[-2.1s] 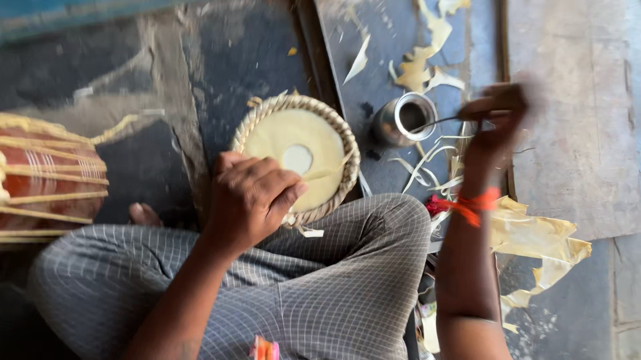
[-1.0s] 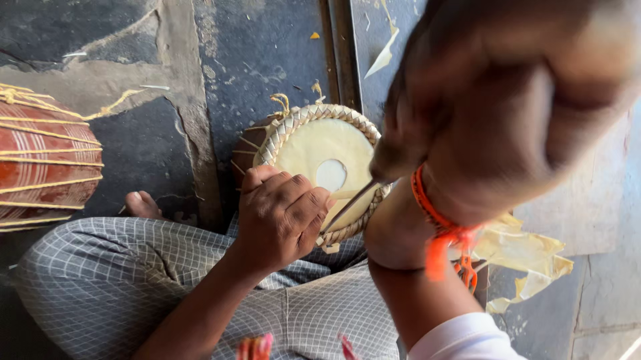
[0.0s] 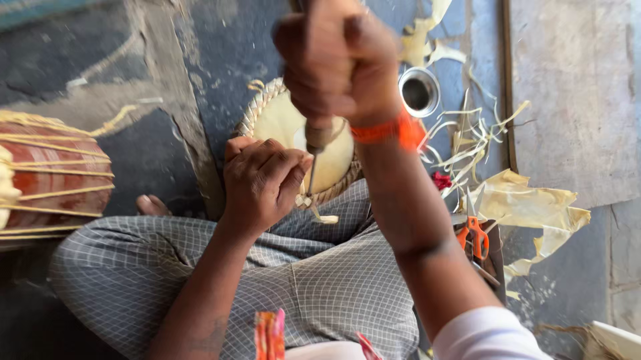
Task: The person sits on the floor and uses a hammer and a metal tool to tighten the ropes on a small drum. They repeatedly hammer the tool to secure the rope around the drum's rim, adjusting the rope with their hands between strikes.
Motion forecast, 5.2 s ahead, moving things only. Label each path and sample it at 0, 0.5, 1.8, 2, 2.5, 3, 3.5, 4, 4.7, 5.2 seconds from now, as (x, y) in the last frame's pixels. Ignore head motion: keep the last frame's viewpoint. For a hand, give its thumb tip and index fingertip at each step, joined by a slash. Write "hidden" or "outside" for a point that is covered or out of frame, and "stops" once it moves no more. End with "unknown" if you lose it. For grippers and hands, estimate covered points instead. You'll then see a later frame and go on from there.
wooden-handled awl: (319, 130) (332, 139) (332, 139) (332, 139) (332, 139) (325, 118) (314, 244) (308, 304) stops
small drum with braided cream rim: (295, 145) (317, 135) (317, 135) (317, 135) (317, 135) (315, 135) (319, 132) (326, 125) (319, 124) (309, 127)
thin rawhide lacing strip: (317, 177) (306, 210) (282, 188) (282, 191) (286, 198) (303, 184) (333, 158) (333, 158) (333, 158) (338, 153)
left hand: (310, 161)/(301, 161) (311, 204)/(299, 211) (283, 197)/(286, 192) (291, 197)/(291, 193) (287, 200)/(289, 196) (297, 193)/(317, 186) (308, 188)/(325, 188) (314, 181)/(309, 165) (309, 182)/(303, 168) (323, 194)/(304, 172)
right hand: (336, 44)/(310, 63) (303, 236)/(297, 238) (332, 195)/(319, 193) (319, 205)/(312, 197) (307, 206)/(314, 199) (328, 138)/(391, 105) (494, 68)/outside (323, 251)/(317, 237) (325, 175)/(335, 162) (322, 165)/(329, 163)

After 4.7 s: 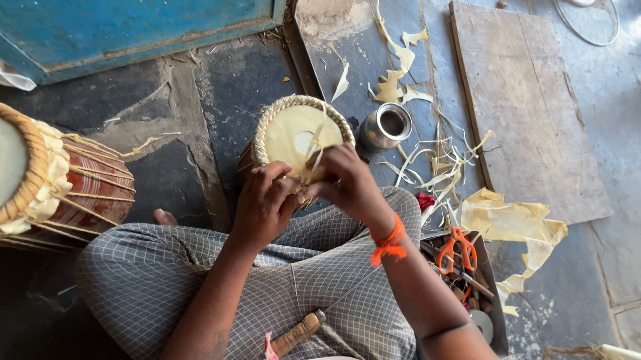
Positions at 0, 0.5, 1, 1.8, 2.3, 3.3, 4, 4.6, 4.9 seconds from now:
wooden-handled awl: (311, 324) (311, 324) (311, 324) (381, 250) (443, 185) (382, 135) (377, 119) (384, 122) (366, 132)
small drum with braided cream rim: (303, 143) (297, 145) (300, 137) (306, 152) (308, 165) stops
thin rawhide lacing strip: (314, 158) (318, 155) (325, 161) (310, 161) (330, 168) stops
left hand: (301, 193)/(295, 180) (313, 200)/(295, 183) (311, 189)/(295, 182) (315, 181)/(304, 171) (315, 181)/(308, 173) (318, 173)/(315, 178) (317, 177)/(316, 174) (316, 175)/(314, 176) (313, 176)/(309, 183)
right hand: (313, 183)/(319, 171) (309, 174)/(314, 172) (309, 165)/(309, 165) outside/(290, 347) (463, 173)/(449, 158) (380, 44)/(388, 67) (386, 34)/(383, 59) (390, 34)/(380, 59) (393, 34)/(379, 59)

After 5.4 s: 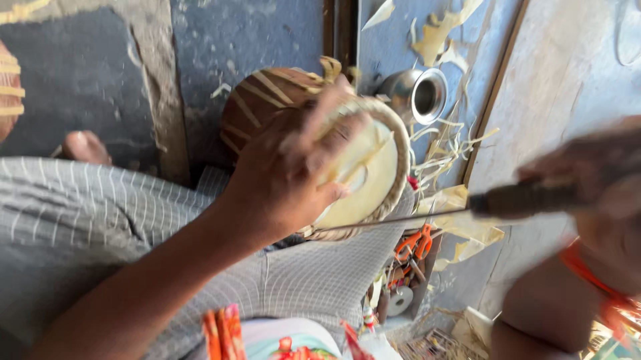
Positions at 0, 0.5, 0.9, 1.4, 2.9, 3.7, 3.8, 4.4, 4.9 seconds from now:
wooden-handled awl: (491, 204) (473, 274) (456, 301) (428, 293) (376, 292) (360, 297) (369, 299) (354, 287) (355, 308)
small drum with braided cream rim: (340, 165) (349, 167) (350, 161) (350, 162) (373, 131) (368, 140) (370, 136) (370, 140) (371, 142)
thin rawhide lacing strip: (363, 162) (363, 162) (363, 162) (363, 162) (363, 162) (363, 162) (363, 162) (363, 162) (349, 199)
left hand: (354, 187)/(363, 119) (360, 178)/(369, 127) (361, 175)/(373, 124) (360, 172)/(372, 121) (363, 129)/(375, 84) (360, 127)/(372, 94) (361, 125)/(375, 91) (357, 125)/(370, 91) (368, 217)/(398, 227)
right hand: (615, 211)/(591, 200) (517, 316)/(475, 267) (501, 352)/(470, 304) (449, 334)/(435, 293) (375, 330)/(386, 290) (358, 321)/(367, 272) (357, 316)/(379, 275) (342, 310)/(350, 263) (394, 266)/(375, 231)

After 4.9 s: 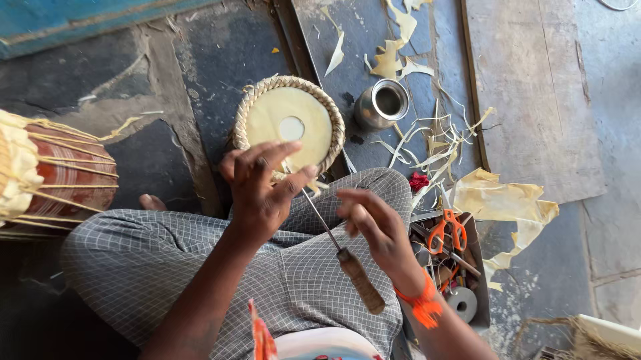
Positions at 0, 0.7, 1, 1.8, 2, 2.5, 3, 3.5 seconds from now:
thin rawhide lacing strip: (288, 168) (291, 156) (303, 149) (292, 155) (294, 155) (286, 146) (285, 145) (293, 147)
left hand: (301, 172)/(316, 167) (315, 187)/(312, 179) (304, 175)/(291, 159) (308, 181)/(307, 184) (308, 182)/(300, 184) (285, 164)/(276, 165) (288, 162)/(278, 165) (295, 172)/(289, 169)
right hand: (354, 213)/(338, 198) (335, 175)/(333, 165) (327, 139)/(325, 134) (318, 194)/(320, 193) (319, 189)/(319, 190) (337, 293)/(346, 234) (337, 276)/(334, 235) (337, 275)/(329, 237)

